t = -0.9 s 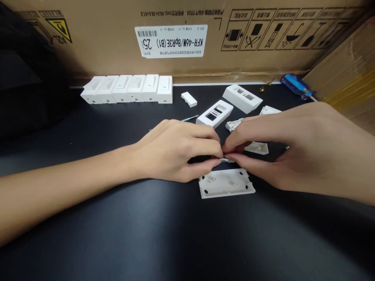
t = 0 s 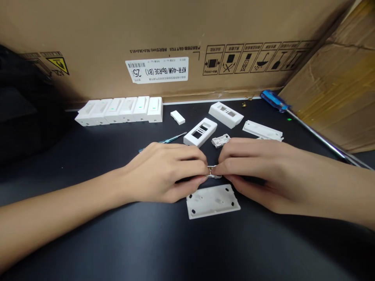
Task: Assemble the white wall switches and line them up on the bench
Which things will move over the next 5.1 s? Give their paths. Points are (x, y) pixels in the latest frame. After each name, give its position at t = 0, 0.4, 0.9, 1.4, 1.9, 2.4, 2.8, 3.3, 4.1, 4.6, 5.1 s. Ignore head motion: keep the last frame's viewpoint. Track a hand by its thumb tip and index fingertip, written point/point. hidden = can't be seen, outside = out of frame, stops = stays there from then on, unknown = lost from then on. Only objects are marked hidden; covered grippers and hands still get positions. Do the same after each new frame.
small white switch base with brass contacts: (212, 172) (212, 172) (213, 173) (213, 172) (212, 171) (217, 177) (217, 180) (225, 189) (218, 179) (217, 181) (218, 183)
white rectangular switch back plate: (213, 201) (213, 201) (213, 201) (213, 201) (213, 201) (213, 201) (213, 201) (213, 201) (215, 210) (216, 214) (216, 214)
left hand: (204, 176)/(204, 175) (204, 177)/(205, 175) (204, 178)/(206, 176) (206, 177)/(208, 174) (203, 177)/(209, 168) (205, 186)/(206, 178) (204, 191)/(205, 177) (194, 222)/(196, 197) (201, 222)/(197, 197) (204, 187)/(209, 171) (201, 184)/(208, 175)
right hand: (234, 175)/(221, 184) (234, 175)/(214, 182) (231, 175)/(222, 184) (241, 167)/(227, 173) (249, 165)/(244, 154) (234, 184)/(227, 167) (227, 187)/(223, 180) (234, 195)/(231, 190) (224, 183)/(228, 182) (255, 136)/(250, 134) (284, 153)/(280, 149)

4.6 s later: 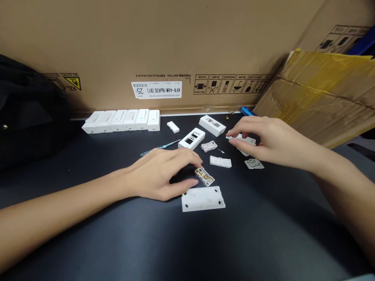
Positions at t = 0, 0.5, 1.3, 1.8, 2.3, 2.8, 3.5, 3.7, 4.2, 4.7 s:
small white switch mechanism cover: (254, 164) (254, 164) (247, 163) (213, 162) (204, 164) (204, 168) (200, 165) (201, 163) (205, 169) (207, 163)
left hand: (195, 181)/(199, 169) (193, 179)/(198, 172) (193, 179)/(198, 171) (215, 183)/(211, 158) (212, 178)/(205, 161) (211, 183)/(207, 163) (207, 177)/(204, 163) (207, 175)/(209, 158) (209, 181)/(215, 165) (192, 168)/(193, 159)
right hand: (232, 141)/(229, 140) (254, 155)/(252, 151) (251, 170)/(251, 163) (220, 170)/(221, 164) (216, 167)/(214, 169) (214, 164)/(214, 173) (205, 162)/(209, 173) (207, 167)/(215, 166) (209, 167)/(211, 166) (206, 162)/(218, 162)

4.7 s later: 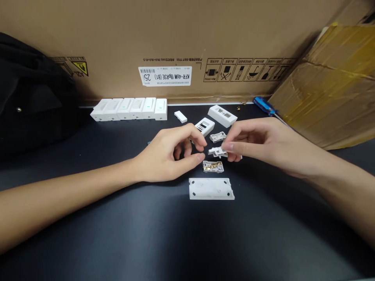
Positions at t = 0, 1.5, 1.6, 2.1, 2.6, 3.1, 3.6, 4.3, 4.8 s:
small white switch mechanism cover: (218, 152) (212, 149) (211, 149) (196, 147) (179, 157) (178, 156) (176, 157) (172, 157) (173, 157)
white rectangular switch back plate: (257, 133) (257, 133) (257, 133) (257, 133) (257, 133) (250, 128) (168, 137) (156, 143) (163, 145)
left hand: (201, 157)/(202, 148) (215, 168)/(206, 145) (215, 166)/(205, 146) (201, 156)/(192, 146) (183, 160)/(174, 158) (180, 163)/(176, 152) (172, 162)/(172, 151) (168, 161)/(173, 155) (169, 161)/(173, 157)
right hand: (217, 150)/(229, 152) (212, 147)/(220, 151) (212, 147)/(219, 151) (220, 140)/(226, 143) (261, 132)/(262, 131) (248, 134)/(249, 127) (202, 146)/(191, 147) (191, 148)/(176, 153) (194, 149)/(175, 150)

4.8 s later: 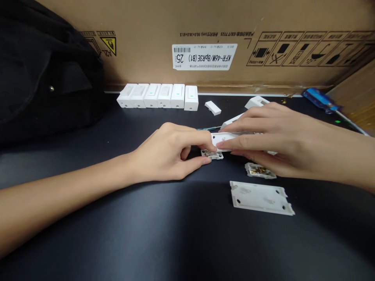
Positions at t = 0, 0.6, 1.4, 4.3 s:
right hand: (242, 148)/(216, 147) (239, 147)/(217, 150) (241, 148)/(213, 150) (238, 152)/(222, 159)

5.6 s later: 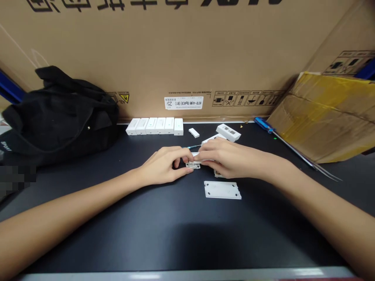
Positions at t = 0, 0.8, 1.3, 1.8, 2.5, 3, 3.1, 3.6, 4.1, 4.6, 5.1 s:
small white switch mechanism cover: (193, 165) (194, 166) (217, 167) (226, 160) (222, 160) (225, 158) (225, 160) (222, 166) (222, 170) stops
white rectangular switch back plate: (204, 157) (282, 182) hidden hidden hidden hidden hidden hidden hidden hidden hidden
left hand: (192, 171)/(192, 164) (192, 173)/(191, 160) (204, 170)/(207, 170) (217, 164)/(219, 166) (227, 169)/(221, 158) (216, 166)/(215, 156) (213, 167)/(215, 159) (215, 175)/(218, 165) (215, 176)/(218, 165) (214, 176)/(218, 164) (215, 176)/(215, 171)
right hand: (204, 162)/(195, 165) (277, 183)/(271, 174) (226, 164)/(226, 170) (227, 157)/(228, 160) (224, 160)/(228, 163) (225, 158)/(230, 163) (225, 159)/(230, 163) (223, 169)/(227, 169) (224, 172)/(225, 171) (225, 173)/(227, 174) (227, 174)/(226, 176)

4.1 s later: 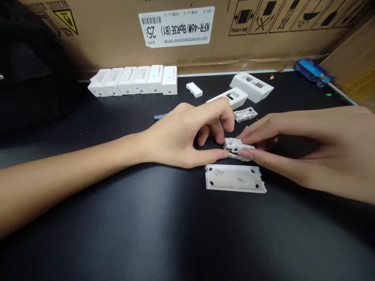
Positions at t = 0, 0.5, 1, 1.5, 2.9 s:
small white switch base with brass contacts: (239, 155) (239, 155) (238, 155) (243, 154) (249, 152)
left hand: (225, 156)/(233, 138) (223, 157)/(234, 136) (225, 156)/(226, 148) (229, 157)/(221, 156) (225, 154)/(220, 154)
right hand: (243, 150)/(244, 148) (246, 153)/(247, 153) (250, 155)/(245, 157) (248, 156)/(242, 151) (245, 154)/(259, 160)

